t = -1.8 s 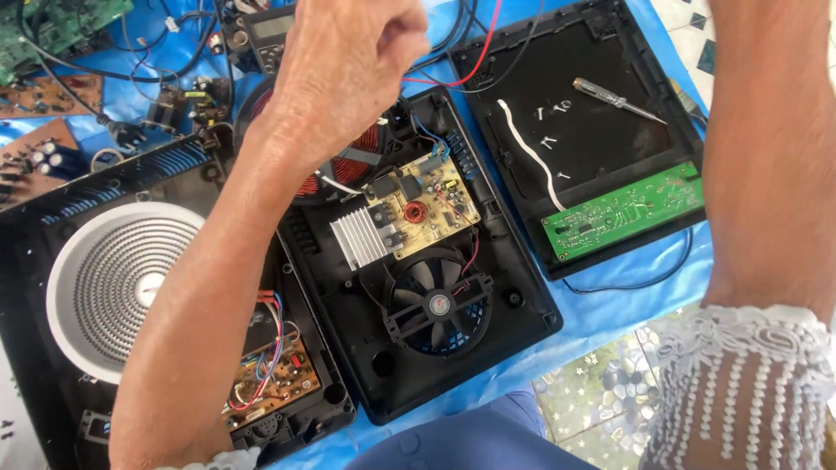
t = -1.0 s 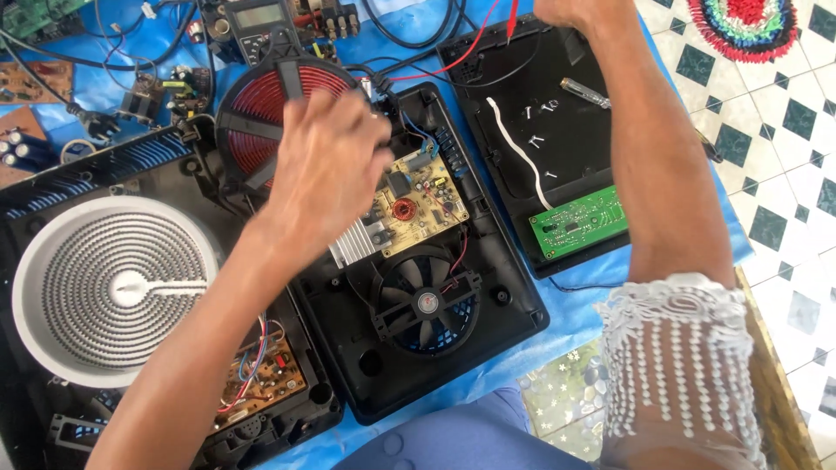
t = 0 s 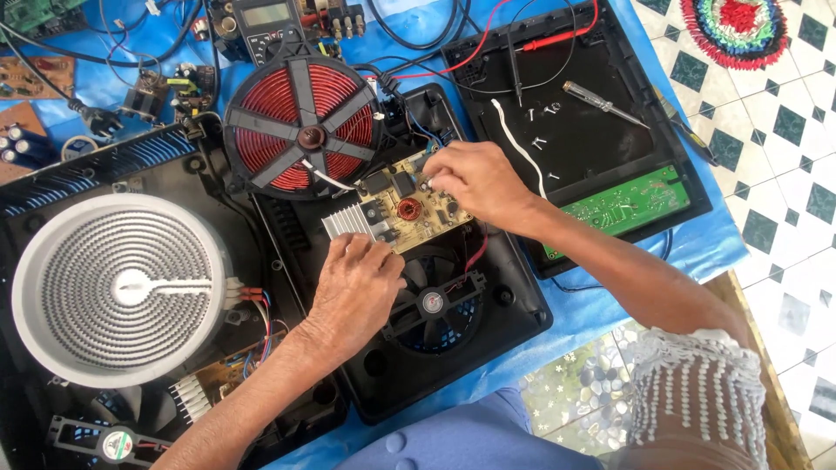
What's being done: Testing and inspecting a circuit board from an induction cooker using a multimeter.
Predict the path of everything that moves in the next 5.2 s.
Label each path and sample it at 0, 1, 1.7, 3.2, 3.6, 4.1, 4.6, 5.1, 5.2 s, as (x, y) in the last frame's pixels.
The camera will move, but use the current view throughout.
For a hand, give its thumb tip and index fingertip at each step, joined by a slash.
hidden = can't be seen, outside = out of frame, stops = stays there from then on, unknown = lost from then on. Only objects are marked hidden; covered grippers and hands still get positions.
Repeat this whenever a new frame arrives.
red fan wire with white connector: (479, 248) (494, 272) (508, 278) (489, 253) (483, 250) (492, 246) (488, 247) (480, 262) (481, 262)
left hand: (399, 281)/(393, 267) (469, 248)/(460, 241) (289, 125)/(228, 79) (254, 102)/(242, 126) (235, 82)/(219, 124) (284, 157)/(274, 148) (337, 231)/(332, 199) (333, 227)/(338, 204) (335, 233)/(340, 205)
right hand: (432, 183)/(429, 178) (460, 242)/(455, 231) (488, 235)/(478, 229) (448, 177)/(444, 181) (440, 170)/(436, 176) (450, 163)/(446, 164) stops

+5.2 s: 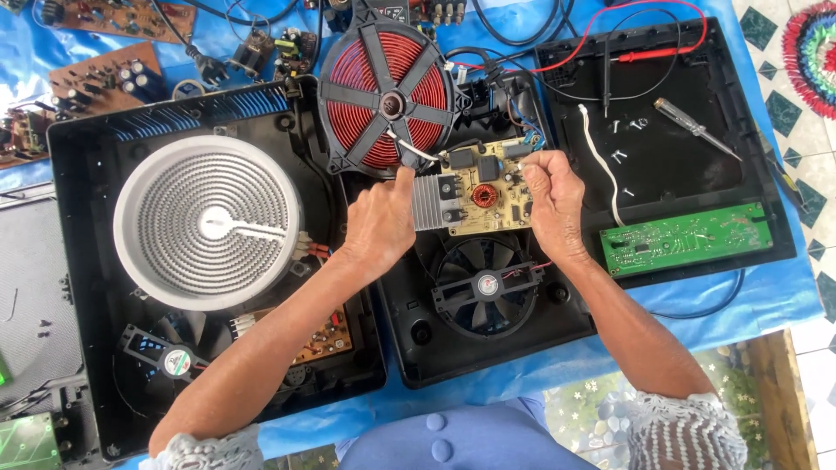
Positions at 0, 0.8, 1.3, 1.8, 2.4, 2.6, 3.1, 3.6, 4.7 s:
clear-handled tester screwdriver: (695, 128) (695, 128) (695, 128) (695, 128) (695, 128) (695, 128) (664, 103) (503, 173) (433, 197)
red fan wire with white connector: (543, 262) (541, 263) (529, 272) (528, 272) (576, 245) (598, 253) (560, 236) stops
left hand: (400, 210)/(410, 184) (398, 192)/(405, 175) (400, 187)/(405, 172) (401, 192)/(405, 173) (404, 189)/(397, 168) (404, 196)/(396, 171) (398, 195)/(391, 168) (386, 195)/(407, 177) (423, 216)/(425, 206)
right hand: (529, 164)/(523, 166) (535, 156)/(529, 161) (530, 161)/(529, 164) (531, 165)/(534, 165) (570, 163)/(573, 169) (611, 197)/(612, 203) (669, 118)/(671, 102) (518, 159)/(517, 149) (418, 209)/(415, 193)

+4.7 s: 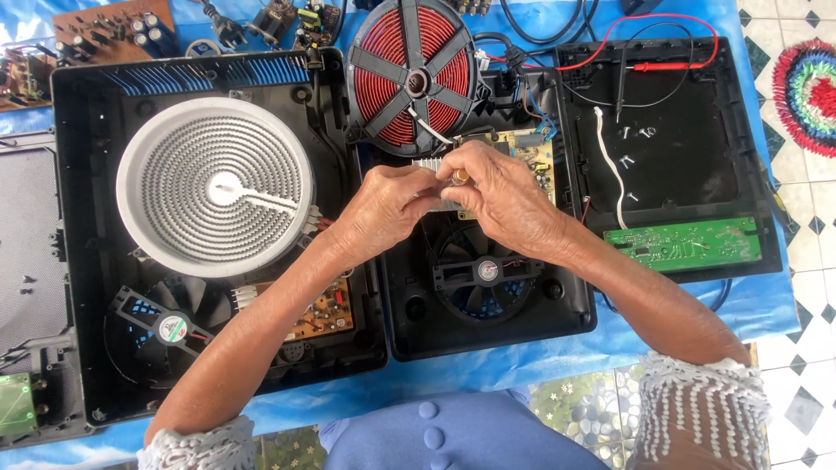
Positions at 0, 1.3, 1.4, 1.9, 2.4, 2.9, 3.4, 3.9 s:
yellow circuit board with heatsink: (503, 163) (509, 154) (511, 154) (505, 177) (513, 176) (488, 198) (484, 200) (508, 173)
left hand: (444, 198)/(447, 188) (438, 194)/(429, 193) (438, 193)/(427, 194) (439, 196)/(429, 200) (442, 193)/(432, 196) (438, 189)/(429, 194) stops
right hand: (444, 189)/(444, 172) (429, 191)/(441, 173) (430, 189)/(439, 177) (460, 148)/(442, 179) (452, 137)/(434, 154) (424, 107)/(440, 167) (424, 112)/(440, 164) (425, 127)/(431, 175)

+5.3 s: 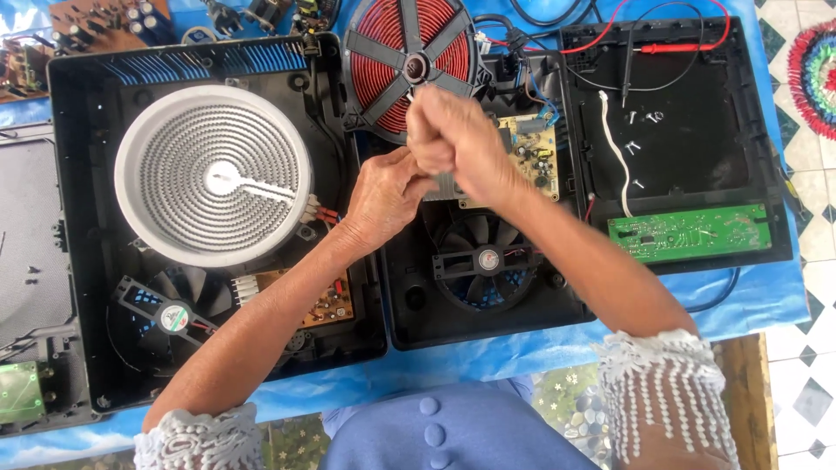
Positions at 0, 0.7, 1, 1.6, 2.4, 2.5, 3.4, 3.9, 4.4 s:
yellow circuit board with heatsink: (515, 159) (527, 159) (525, 155) (533, 146) (534, 147) (534, 147) (491, 166) stops
clear-handled tester screwdriver: hidden (446, 143) (438, 153) (447, 151) (440, 154) (439, 153) (582, 166) (558, 158) (544, 153)
left hand: (435, 176)/(427, 178) (438, 182)/(424, 183) (437, 182)/(426, 185) (435, 180)/(422, 188) (436, 180)/(426, 186) (437, 181)/(425, 186) (415, 178)/(394, 185) (410, 180)/(401, 179) (413, 174)/(408, 173)
right hand: (431, 93)/(420, 143) (414, 141)/(425, 133) (415, 168)/(414, 160) (431, 163)/(433, 150) (422, 161)/(428, 146) (422, 162)/(429, 145) (600, 127)/(595, 106) (592, 155)/(587, 157) (537, 168)/(554, 156)

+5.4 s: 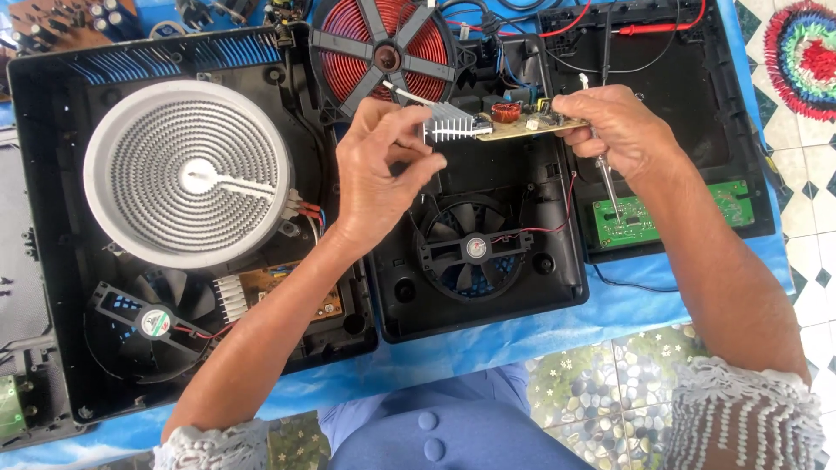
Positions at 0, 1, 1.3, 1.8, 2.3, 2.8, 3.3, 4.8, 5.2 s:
yellow circuit board with heatsink: (500, 123) (499, 91) (508, 89) (509, 93) (512, 127) (491, 141) (492, 152) (488, 158) (453, 167)
copper induction coil in black frame: (384, 56) (384, 56) (384, 56) (384, 56) (384, 56) (384, 56) (384, 56) (395, 69) (373, 55)
clear-handled tester screwdriver: (604, 170) (515, 190) (501, 189) (614, 180) (735, 170) (667, 180) (592, 190) outside outside
left hand: (437, 152)/(431, 113) (440, 89)/(421, 84) (440, 85)/(426, 81) (439, 97)/(427, 95) (451, 143)/(435, 135) (429, 159)/(422, 161) (415, 159)/(401, 152) (445, 166)/(434, 151) (411, 188)/(391, 149)
right hand: (552, 104)/(559, 118) (431, 203)/(436, 203) (435, 196)/(427, 197) (527, 192)/(517, 193) (641, 128)/(635, 130) (549, 131)/(554, 140) (544, 148)/(546, 136) outside outside

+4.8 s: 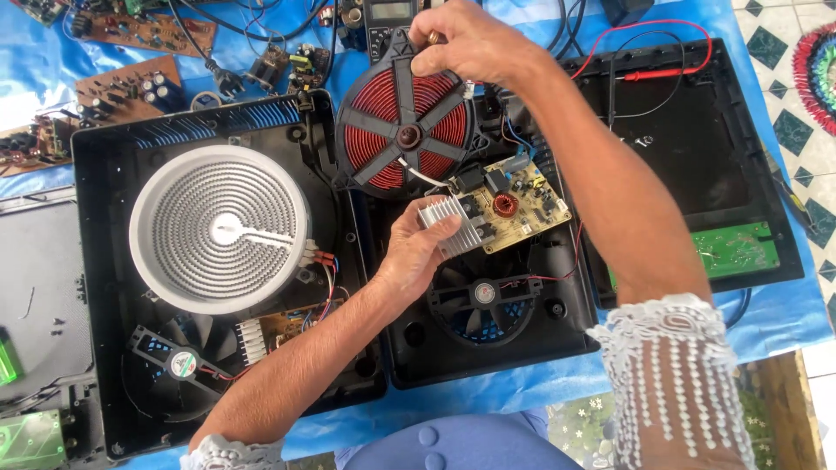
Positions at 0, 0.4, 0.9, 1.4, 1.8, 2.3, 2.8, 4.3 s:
yellow circuit board with heatsink: (496, 209) (461, 220) (393, 250) (389, 254) (389, 254) (396, 255) (399, 256) (409, 238)
copper induction coil in black frame: (406, 131) (380, 136) (261, 203) (238, 222) (241, 214) (246, 231) (261, 219) (244, 185)
clear-handled tester screwdriver: (435, 39) (440, 32) (308, 70) (209, 95) (198, 100) (208, 110) (327, 92) (632, 255)
left hand: (455, 218)/(445, 202) (421, 242)/(403, 203) (354, 280)/(339, 236) (344, 264)/(339, 244) (334, 263)/(337, 244) (349, 270)/(342, 249) (351, 274)/(341, 246) (355, 261)/(342, 251)
right hand: (415, 66)/(430, 62) (404, 68)/(419, 54) (269, 117)/(293, 92) (198, 145)/(197, 143) (182, 144)/(187, 136) (189, 165)/(190, 155) (350, 138)/(308, 126) (641, 256)/(669, 256)

